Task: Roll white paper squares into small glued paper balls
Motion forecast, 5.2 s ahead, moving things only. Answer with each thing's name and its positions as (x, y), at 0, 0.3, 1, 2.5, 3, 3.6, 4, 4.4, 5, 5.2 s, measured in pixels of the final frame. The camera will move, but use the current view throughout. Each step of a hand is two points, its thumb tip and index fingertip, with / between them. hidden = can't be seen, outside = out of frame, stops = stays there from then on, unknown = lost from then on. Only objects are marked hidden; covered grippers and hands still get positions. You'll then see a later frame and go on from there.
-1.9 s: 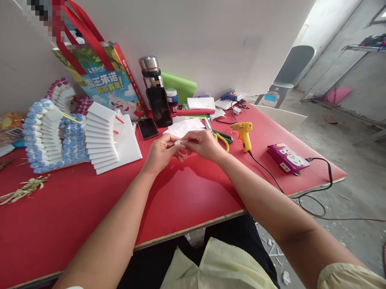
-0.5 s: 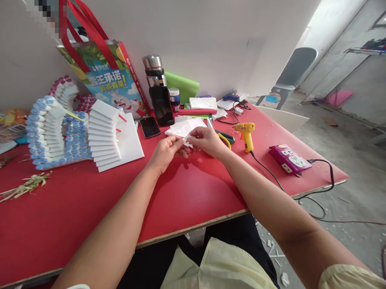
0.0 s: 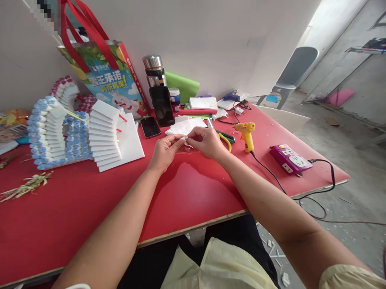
small rolled white paper piece: (185, 140) (184, 139) (185, 140) (184, 148) (183, 148) (186, 139) (188, 139) (186, 138) (177, 138) (182, 136)
left hand: (187, 139)/(188, 138) (185, 138)/(188, 135) (178, 139)/(183, 140) (184, 146)/(185, 150) (182, 145)/(183, 148) (185, 139)/(187, 138) (187, 139)/(188, 138) (186, 138)/(187, 136) (179, 134)/(178, 133) (180, 136)/(181, 135)
right hand: (188, 140)/(189, 142) (190, 129)/(191, 136) (191, 134)/(187, 130) (192, 146)/(188, 148) (194, 145)/(189, 145) (185, 137)/(188, 138) (188, 136)/(189, 137) (187, 136)/(188, 137) (183, 140)/(183, 143) (185, 135)/(188, 133)

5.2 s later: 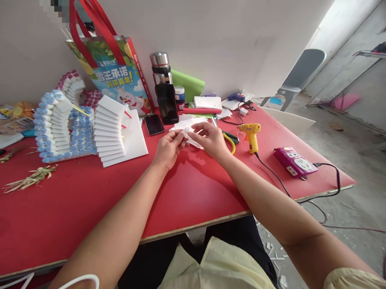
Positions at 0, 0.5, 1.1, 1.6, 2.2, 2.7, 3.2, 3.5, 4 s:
small rolled white paper piece: (187, 134) (190, 136) (188, 136) (185, 134) (186, 136) (182, 134) (174, 134) (192, 138) (191, 136)
left hand: (186, 133)/(186, 133) (192, 135)/(191, 134) (191, 136)/(192, 133) (189, 135)/(187, 134) (189, 138)/(184, 140) (183, 135)/(183, 137) (175, 134)/(176, 139) (189, 138)/(191, 139) (188, 138)/(191, 138)
right hand: (190, 133)/(194, 131) (193, 134)/(193, 138) (192, 135)/(191, 139) (191, 138)/(183, 137) (187, 142)/(183, 143) (187, 139)/(182, 136) (195, 128)/(194, 134) (195, 126)/(194, 133) (194, 132)/(196, 138)

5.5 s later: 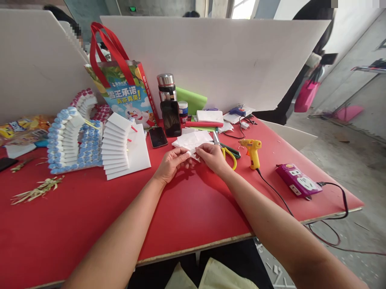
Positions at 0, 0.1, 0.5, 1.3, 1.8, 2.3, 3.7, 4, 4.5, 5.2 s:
small rolled white paper piece: (193, 153) (193, 152) (192, 152) (189, 151) (188, 150) (184, 147) (187, 150) stops
yellow hot glue gun: (253, 149) (253, 149) (253, 149) (253, 149) (251, 148) (219, 130) (210, 149) stops
left hand: (189, 154)/(192, 154) (189, 153)/(191, 153) (188, 152)/(190, 151) (190, 152)/(190, 153) (188, 152)/(188, 152) (184, 149)/(185, 148) stops
right hand: (196, 149)/(197, 156) (197, 150)/(197, 156) (198, 151)/(200, 158) (217, 140)/(235, 157) (243, 154)/(251, 160) (213, 136)/(212, 144) (204, 153)/(214, 168) stops

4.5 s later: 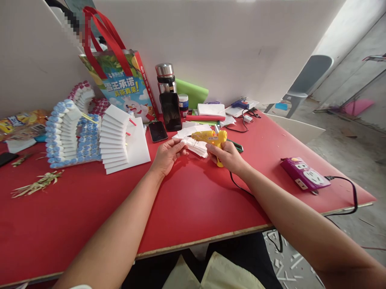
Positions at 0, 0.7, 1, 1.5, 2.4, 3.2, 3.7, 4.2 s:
yellow hot glue gun: (214, 140) (213, 142) (211, 143) (215, 140) (214, 140) (215, 140) (226, 134) hidden
right hand: (207, 145)/(217, 161) (204, 147)/(216, 161) (204, 148)/(216, 163) (207, 144)/(218, 160) (206, 145)/(217, 161) (207, 144)/(218, 161) (218, 137)/(225, 151) unknown

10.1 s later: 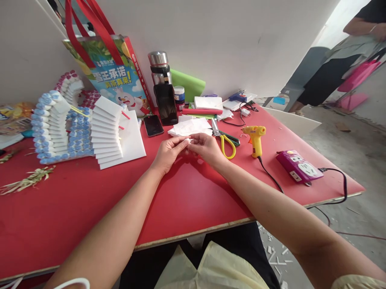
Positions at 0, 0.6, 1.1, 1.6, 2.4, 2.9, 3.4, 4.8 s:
yellow hot glue gun: (256, 136) (256, 136) (256, 136) (256, 136) (256, 136) (256, 136) (262, 126) (207, 140)
right hand: (185, 144)/(189, 140) (193, 136)/(197, 141) (197, 132)/(199, 142) (193, 143)/(191, 144) (193, 143)/(194, 145) (250, 146)/(267, 155) (251, 134)/(252, 134) (201, 142)/(202, 157)

